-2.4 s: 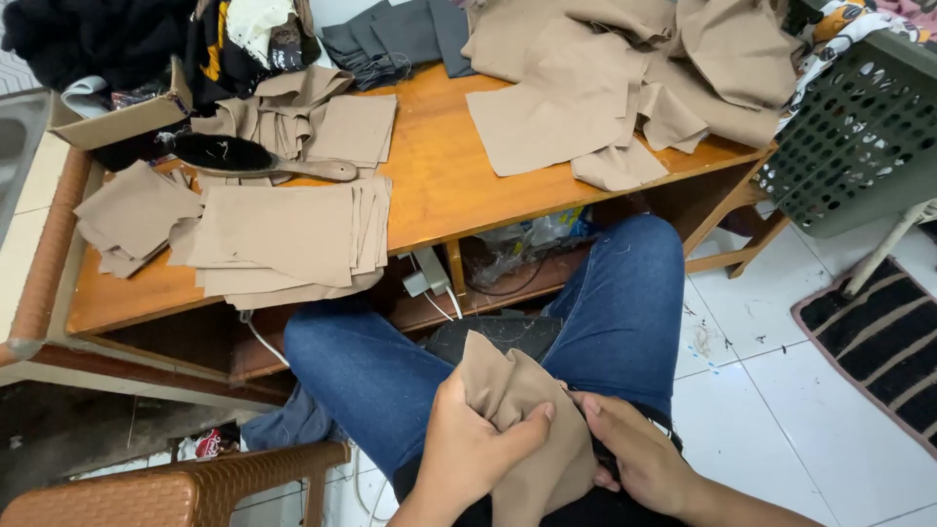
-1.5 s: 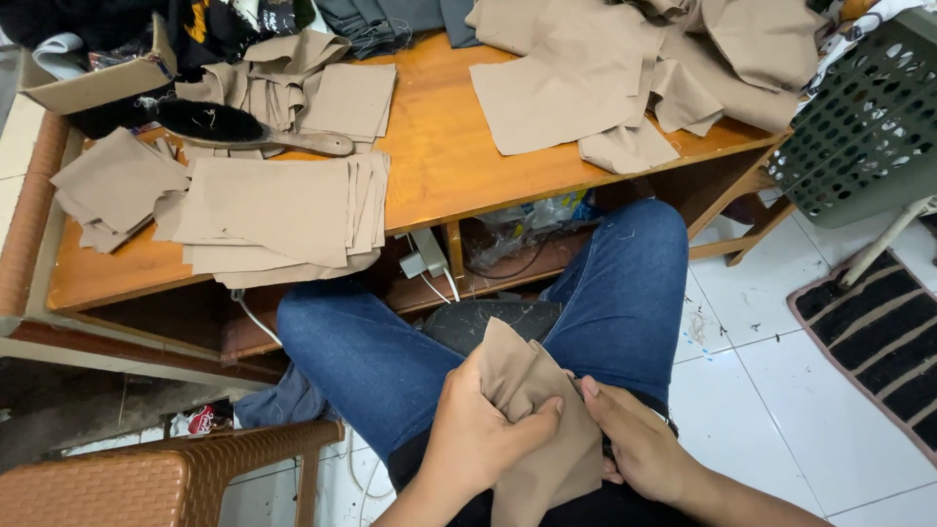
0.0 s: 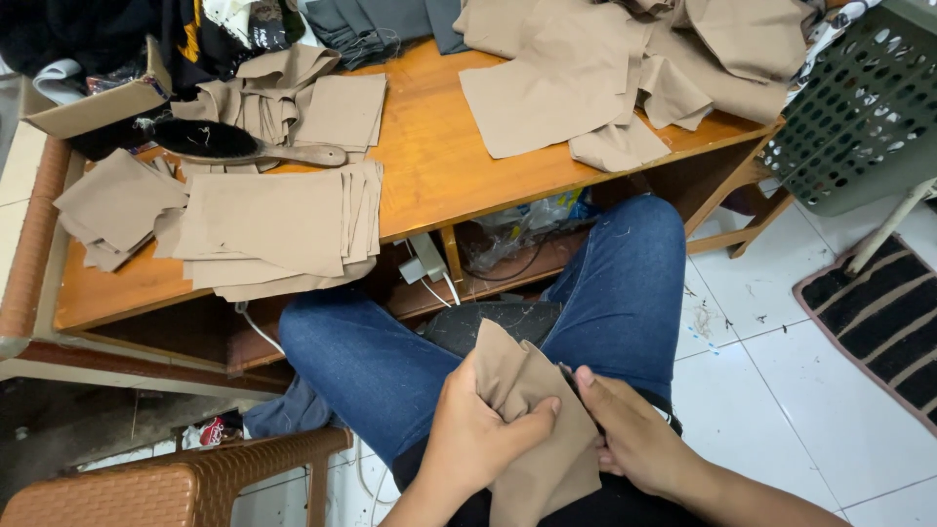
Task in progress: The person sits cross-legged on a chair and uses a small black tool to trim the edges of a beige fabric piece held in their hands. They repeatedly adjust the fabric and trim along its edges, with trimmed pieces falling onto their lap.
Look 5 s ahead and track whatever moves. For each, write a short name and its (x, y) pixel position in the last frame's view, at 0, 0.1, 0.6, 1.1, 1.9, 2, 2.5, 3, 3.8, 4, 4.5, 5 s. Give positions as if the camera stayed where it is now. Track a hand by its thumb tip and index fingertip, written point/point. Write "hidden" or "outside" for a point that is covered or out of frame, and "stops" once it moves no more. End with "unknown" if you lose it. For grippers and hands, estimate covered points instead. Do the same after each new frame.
beige fabric piece: (536, 416) (531, 418) (516, 416) (521, 415) (521, 405) (522, 402) (520, 409) (527, 413) (539, 412) stops
black thread snips: (577, 389) (589, 372) (605, 410) (621, 406) (615, 402) (621, 400) (596, 424) (602, 442) (606, 443) (605, 443) (603, 438) (601, 436)
left hand: (554, 402)/(541, 373) (552, 395)/(536, 361) (525, 383)/(503, 372) (507, 359)/(527, 359) (555, 391)/(537, 403) (566, 401)/(560, 397) (562, 425)/(545, 432) (563, 418)/(546, 428) (577, 416)/(567, 408) (578, 416)/(567, 408) (565, 404)/(557, 403) (560, 401)/(562, 411)
right hand: (579, 369)/(577, 428) (601, 351)/(598, 409) (561, 434)/(580, 438) (566, 422)/(594, 434) (569, 416)/(591, 428) (571, 409)/(594, 425) (590, 391)/(580, 440) (588, 404)/(574, 458) (589, 393)/(588, 462) (589, 393)/(584, 459) (589, 391)/(583, 452) (590, 395)/(554, 433)

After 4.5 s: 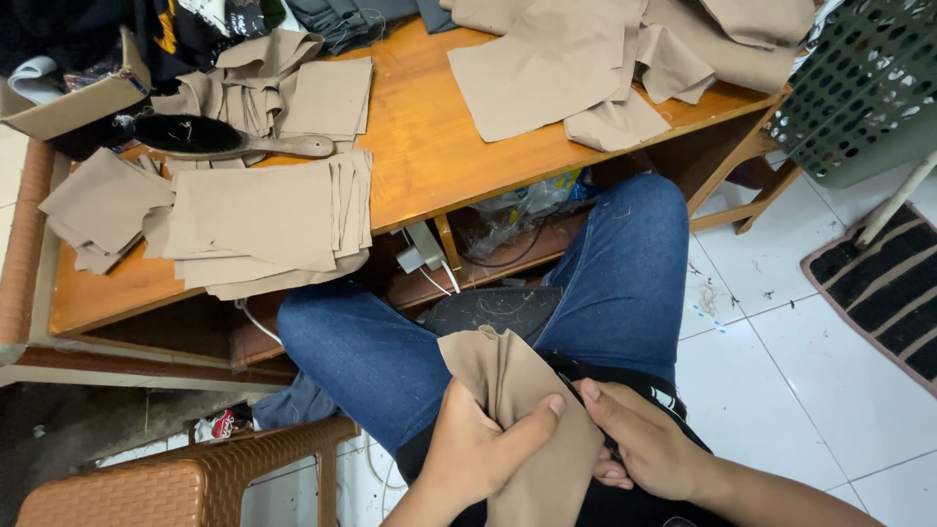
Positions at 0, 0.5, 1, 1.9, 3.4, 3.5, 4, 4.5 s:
beige fabric piece: (530, 410) (529, 408) (528, 404) (530, 403) (539, 428) stops
left hand: (558, 398)/(550, 397) (552, 396)/(554, 405) (555, 400)/(550, 408) (557, 398)/(550, 407) (555, 385)/(525, 427) (557, 389)/(535, 423) (564, 393)/(557, 405) (562, 391)/(562, 405)
right hand: (585, 382)/(580, 443) (586, 385)/(551, 423) (580, 383)/(580, 450) (579, 378)/(582, 452) (581, 372)/(588, 435) stops

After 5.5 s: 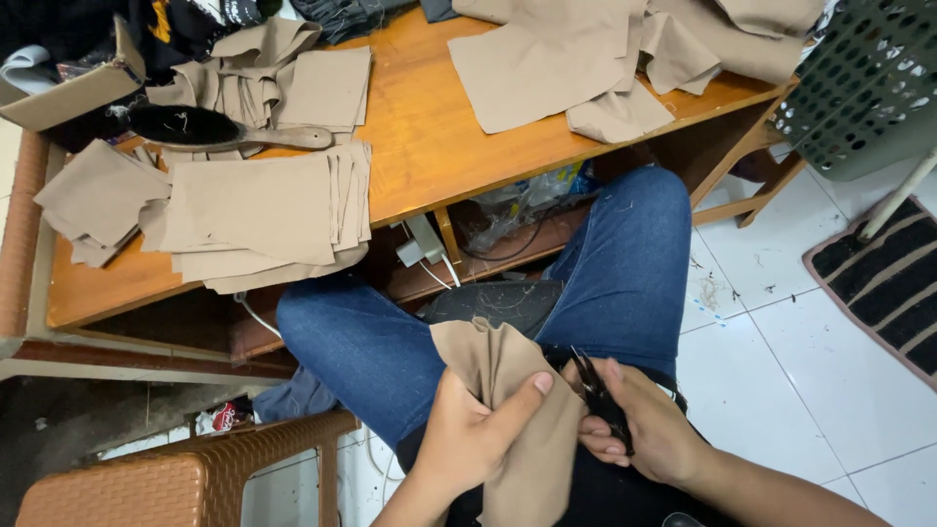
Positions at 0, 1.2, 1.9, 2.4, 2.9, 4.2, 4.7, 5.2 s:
beige fabric piece: (527, 422) (516, 404) (513, 402) (508, 401) (510, 396) (509, 394) (514, 397) (519, 397)
black thread snips: (600, 398) (618, 386) (640, 397) (601, 432) (610, 440) (606, 436) stops
left hand: (545, 375)/(540, 384) (515, 335)/(548, 376) (562, 412)/(535, 382) (555, 411)/(526, 373) (553, 409)/(518, 348) (553, 407)/(526, 364) (559, 410)/(521, 352) (565, 412)/(532, 362)
right hand: (604, 357)/(569, 403) (558, 424)/(571, 385) (577, 419)/(599, 402) (585, 390)/(583, 452) (581, 395)/(601, 447) (578, 388)/(598, 443) stops

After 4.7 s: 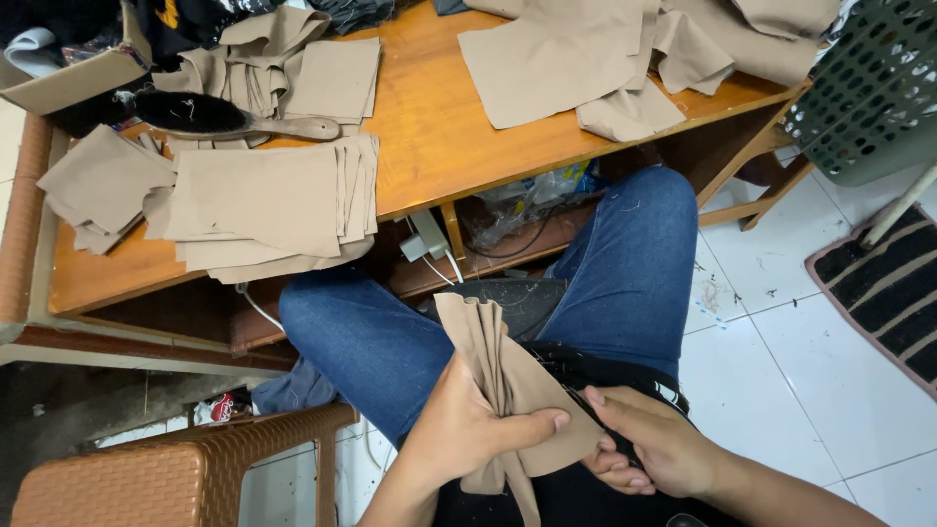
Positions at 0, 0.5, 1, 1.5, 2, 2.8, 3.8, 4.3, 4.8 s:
beige fabric piece: (523, 394) (528, 395) (526, 389) (532, 383) (542, 387) (548, 392) (552, 391) (529, 367) (483, 365)
black thread snips: (608, 429) (609, 432) (608, 426) (609, 419) (596, 400) (599, 404) (593, 392) (597, 371) (611, 340)
left hand: (568, 408)/(530, 349) (574, 410)/(541, 359) (573, 399)/(555, 375) (569, 388)/(552, 381) (581, 394)/(544, 378) (587, 400)/(562, 384) (592, 401)/(559, 387) (560, 369)/(534, 372) (437, 334)/(443, 315)
right hand: (588, 386)/(607, 442) (585, 382)/(608, 444) (590, 377)/(606, 439) (592, 378)/(615, 454) (591, 377)/(590, 457) (591, 372)/(600, 451) (591, 372)/(587, 441) (565, 390)/(562, 371) (582, 340)/(577, 348)

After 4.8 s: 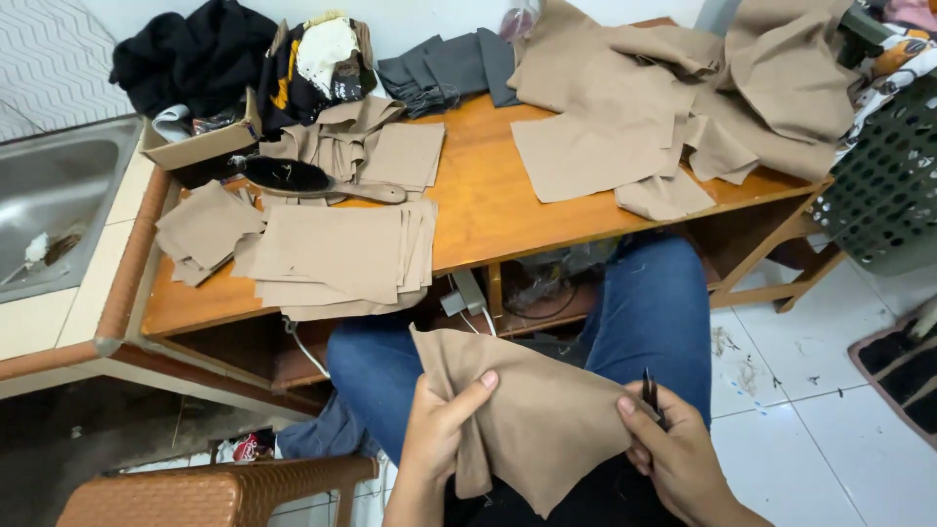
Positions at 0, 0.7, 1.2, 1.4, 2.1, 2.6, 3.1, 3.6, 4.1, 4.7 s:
beige fabric piece: (530, 413) (531, 429) (577, 441) (560, 441) (517, 417) (567, 442) (565, 458) (563, 471) (573, 458) (574, 464)
black thread snips: (651, 401) (680, 400) (688, 409) (691, 412) (754, 408) (712, 446) (779, 421) (695, 453) (672, 481) (655, 485)
left hand: (493, 377)/(497, 361) (462, 378)/(502, 343) (544, 410)/(589, 362) (503, 398)/(560, 373) (449, 362)/(437, 347) (623, 495)/(583, 382) (625, 446)/(633, 450) (639, 469)/(621, 497) (635, 462)/(639, 458) (626, 458)/(631, 462)
right hand: (624, 399)/(618, 407) (649, 394)/(637, 403) (696, 375)/(669, 320) (717, 368)/(658, 333) (667, 402)/(736, 421) (639, 436)/(686, 465) (693, 400)/(742, 437) (623, 456)/(688, 472) (672, 452)/(641, 475) (648, 449)/(652, 503)

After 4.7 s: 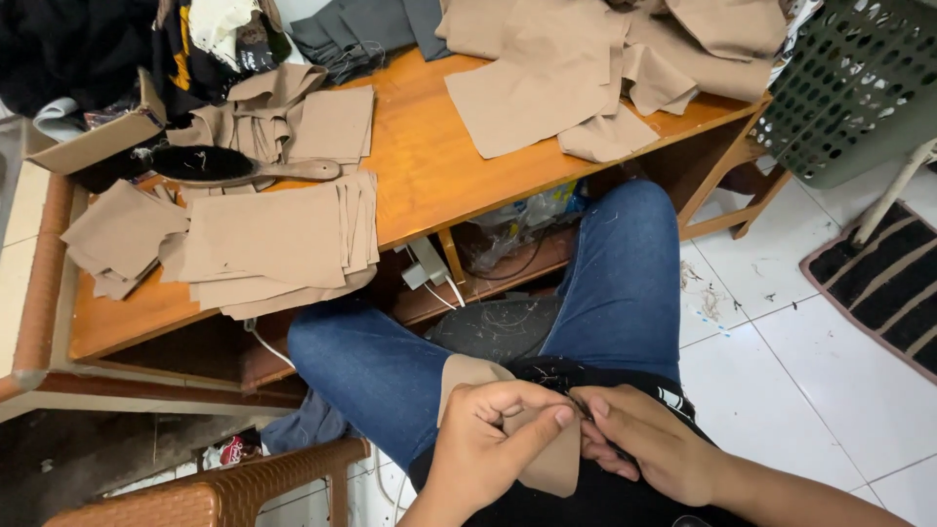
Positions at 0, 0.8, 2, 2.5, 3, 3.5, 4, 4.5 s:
beige fabric piece: (520, 425) (542, 433) (548, 432) (555, 441) (552, 447) (548, 434) (558, 441) (550, 435)
black thread snips: (603, 429) (629, 384) (663, 364) (644, 372) (622, 387) (638, 369) (637, 387) (622, 420)
left hand: (570, 410)/(576, 412) (580, 411)/(573, 406) (575, 407)/(566, 393) (584, 413)/(565, 375) (592, 426)/(559, 355) (576, 406)/(550, 357) (580, 407)/(560, 383) (565, 401)/(572, 402)
right hand: (592, 397)/(604, 446) (588, 387)/(581, 400) (635, 359)/(604, 386) (598, 371)/(589, 381) (574, 400)/(575, 412) (604, 369)/(585, 391) (584, 394)/(584, 407) (611, 381)/(584, 421)

